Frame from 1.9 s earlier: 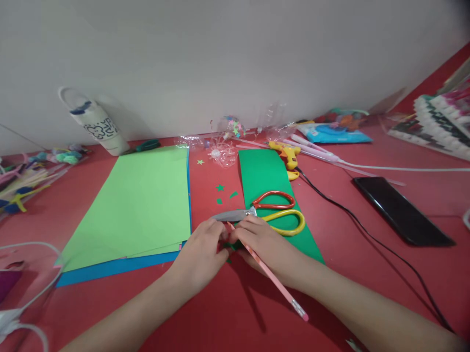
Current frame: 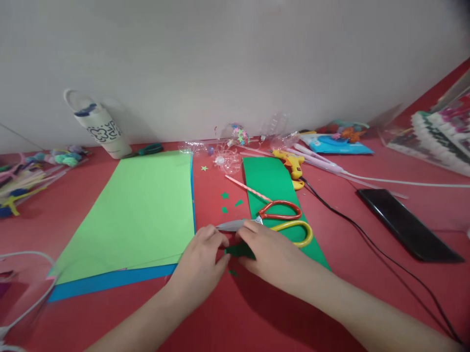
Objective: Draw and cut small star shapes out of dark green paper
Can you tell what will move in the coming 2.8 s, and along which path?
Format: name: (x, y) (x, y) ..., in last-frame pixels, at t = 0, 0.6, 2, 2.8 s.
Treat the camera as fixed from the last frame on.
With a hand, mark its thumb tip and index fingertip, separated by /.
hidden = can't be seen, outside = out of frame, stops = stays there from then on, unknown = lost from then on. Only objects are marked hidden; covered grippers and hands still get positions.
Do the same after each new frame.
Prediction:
small dark green paper piece: (236, 250) (234, 254) (221, 229) (206, 215)
left hand: (222, 253)/(226, 253) (220, 253)/(226, 255) (223, 231)/(216, 236) (207, 220)/(200, 222)

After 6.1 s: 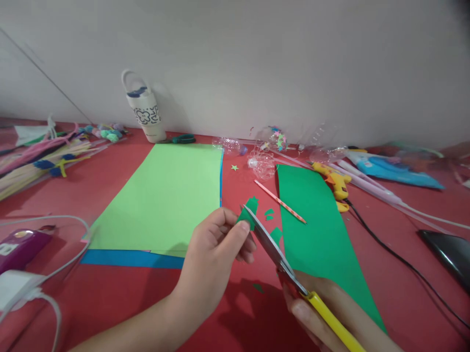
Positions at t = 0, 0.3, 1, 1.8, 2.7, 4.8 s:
scissors with red and yellow handles: hidden hidden (287, 270) (297, 264) (297, 271) (317, 262)
small dark green paper piece: (248, 214) (248, 214) (249, 214) (230, 204) (245, 211) (256, 223)
left hand: (248, 221)/(241, 237) (248, 221)/(241, 237) (245, 216)/(241, 227) (237, 214)/(224, 214) (243, 211)/(235, 212) (253, 226)/(247, 234)

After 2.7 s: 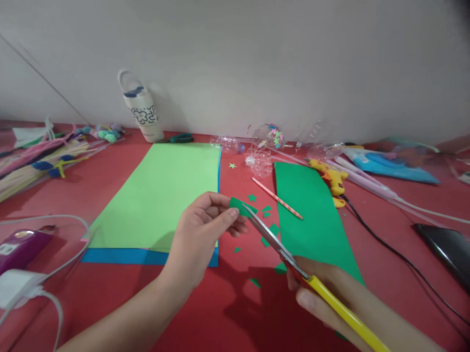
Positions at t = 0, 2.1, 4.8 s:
scissors with red and yellow handles: (292, 264) (311, 255) (297, 270)
small dark green paper piece: (241, 207) (252, 219) (249, 221)
left hand: (239, 207)/(232, 208) (249, 222)/(243, 229) (247, 224)/(240, 232)
right hand: (289, 288)/(291, 296) (317, 292)/(314, 286) (302, 300)/(307, 308)

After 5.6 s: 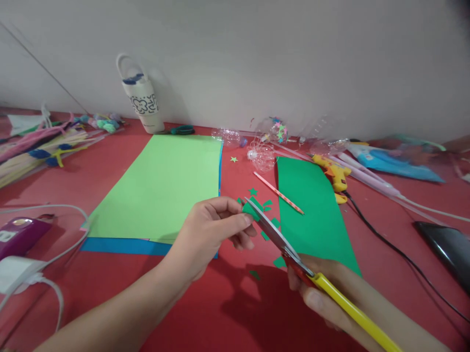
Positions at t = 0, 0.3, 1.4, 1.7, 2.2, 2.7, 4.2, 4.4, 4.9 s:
scissors with red and yellow handles: (296, 261) (295, 261) (294, 260) (294, 260) (294, 260) (293, 258) (313, 232) (313, 233) (319, 226)
small dark green paper piece: (251, 211) (251, 211) (250, 211) (249, 210) (250, 210) (250, 208) (285, 261) (281, 257) (283, 256)
left hand: (255, 216)/(246, 224) (254, 216)/(246, 224) (255, 216)/(245, 224) (255, 216)/(244, 224) (253, 216)/(244, 225) (251, 214)/(246, 223) (295, 263)/(279, 265) (286, 253)/(272, 254) (287, 253)/(277, 259)
right hand: (304, 295)/(306, 305) (304, 297)/(304, 301) (300, 289)/(309, 305) (292, 281)/(307, 306) (291, 280)/(307, 303) (290, 284)/(306, 299) (289, 264)/(291, 273) (296, 264)/(304, 275) (293, 252)/(301, 269)

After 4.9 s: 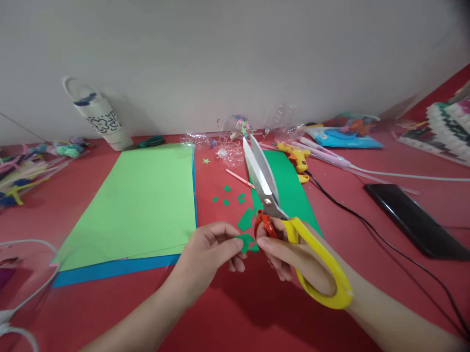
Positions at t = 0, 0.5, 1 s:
scissors with red and yellow handles: (273, 208) (267, 216) (262, 219)
small dark green paper piece: (246, 242) (250, 252) (228, 216)
left hand: (248, 239)/(242, 246) (254, 250)/(246, 254) (233, 217)/(223, 219)
right hand: (254, 236)/(264, 250) (255, 249)/(261, 253) (257, 239)/(276, 251)

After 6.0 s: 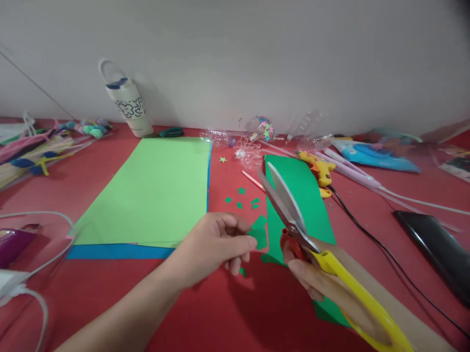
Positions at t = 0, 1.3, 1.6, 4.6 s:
small dark green paper piece: (256, 238) (235, 209) (231, 208) (229, 213)
left hand: (257, 240)/(248, 243) (232, 205)/(224, 215) (228, 205)/(220, 211) (224, 211)/(216, 215)

